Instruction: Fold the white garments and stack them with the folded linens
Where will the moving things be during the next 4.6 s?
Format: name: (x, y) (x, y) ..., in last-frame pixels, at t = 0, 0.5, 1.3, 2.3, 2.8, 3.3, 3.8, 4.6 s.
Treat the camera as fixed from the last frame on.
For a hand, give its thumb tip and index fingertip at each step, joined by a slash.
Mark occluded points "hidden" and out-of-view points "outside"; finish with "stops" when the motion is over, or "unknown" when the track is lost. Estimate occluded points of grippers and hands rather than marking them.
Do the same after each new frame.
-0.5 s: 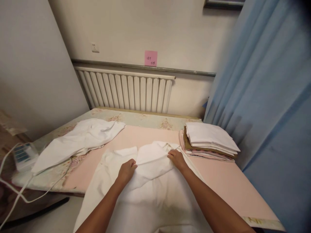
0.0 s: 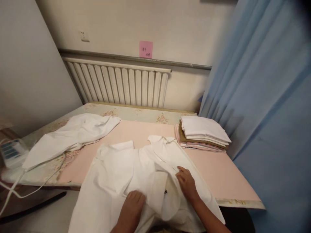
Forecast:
left hand: (143, 200)/(145, 203) (147, 208)/(146, 213) (146, 197)/(143, 211) (146, 197)/(148, 196) (138, 199)/(135, 202) (132, 190)/(132, 192) (130, 191)/(127, 194) (146, 188)/(147, 190)
right hand: (180, 176)/(176, 177) (175, 173)/(175, 171) (176, 173)/(179, 176) (167, 199)/(160, 189) (177, 176)/(177, 175) (173, 179)/(172, 180) (173, 180)/(172, 179) (158, 190)/(157, 183)

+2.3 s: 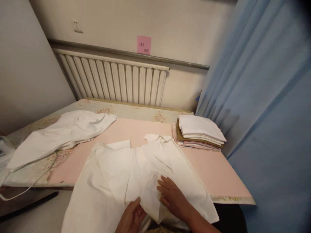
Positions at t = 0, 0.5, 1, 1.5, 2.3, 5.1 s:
white short-sleeved collared coat: (140, 185) (141, 185) (141, 184) (141, 184) (140, 186) (140, 161)
left hand: (142, 196)/(144, 195) (134, 198)/(131, 202) (128, 190)/(128, 192) (125, 191)/(123, 194) (143, 188)/(143, 189) (79, 177)/(77, 174)
right hand: (163, 198)/(156, 188) (173, 174)/(174, 173) (170, 179)/(169, 179) (170, 179)/(169, 178) (155, 190)/(153, 182) (190, 172)/(191, 177)

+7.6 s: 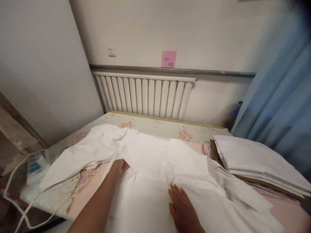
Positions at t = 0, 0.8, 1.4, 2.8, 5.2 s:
white short-sleeved collared coat: (163, 189) (162, 186) (161, 189) (159, 192) (154, 212)
left hand: (128, 155)/(128, 156) (124, 152)/(119, 151) (114, 171)/(114, 165) (112, 170)/(109, 165) unknown
right hand: (174, 203)/(168, 190) (174, 203)/(168, 190) (174, 204)/(168, 190) (174, 203)/(169, 190) outside

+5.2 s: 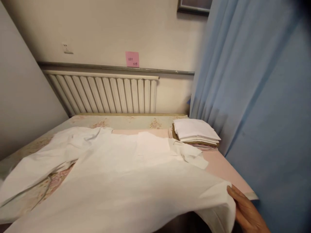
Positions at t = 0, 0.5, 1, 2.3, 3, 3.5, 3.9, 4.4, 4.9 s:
white short-sleeved collared coat: (126, 180) (127, 184) hidden (128, 170) stops
right hand: (224, 189)/(218, 178) (217, 185)/(214, 178) unknown

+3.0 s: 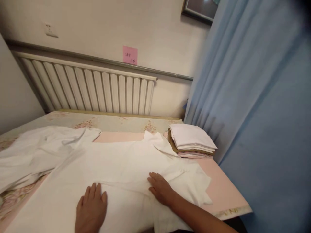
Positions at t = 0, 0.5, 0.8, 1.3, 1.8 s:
left hand: (103, 196)/(99, 185) (104, 195)/(100, 184) (104, 194)/(100, 184) (102, 194)/(99, 184) (94, 184)/(100, 175)
right hand: (151, 188)/(148, 178) (190, 179)/(188, 172) (199, 198)/(196, 196) (196, 215)/(197, 220) (202, 223)/(194, 221)

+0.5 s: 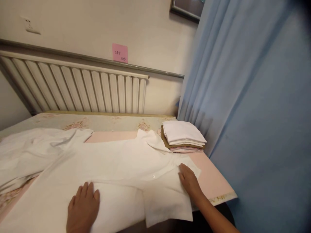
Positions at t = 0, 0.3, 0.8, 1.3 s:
left hand: (96, 193)/(92, 183) (96, 193)/(91, 184) (94, 193)/(91, 183) (85, 184)/(92, 175)
right hand: (181, 173)/(179, 166) (188, 189)/(186, 187) (186, 205)/(187, 209) (189, 211)/(183, 209)

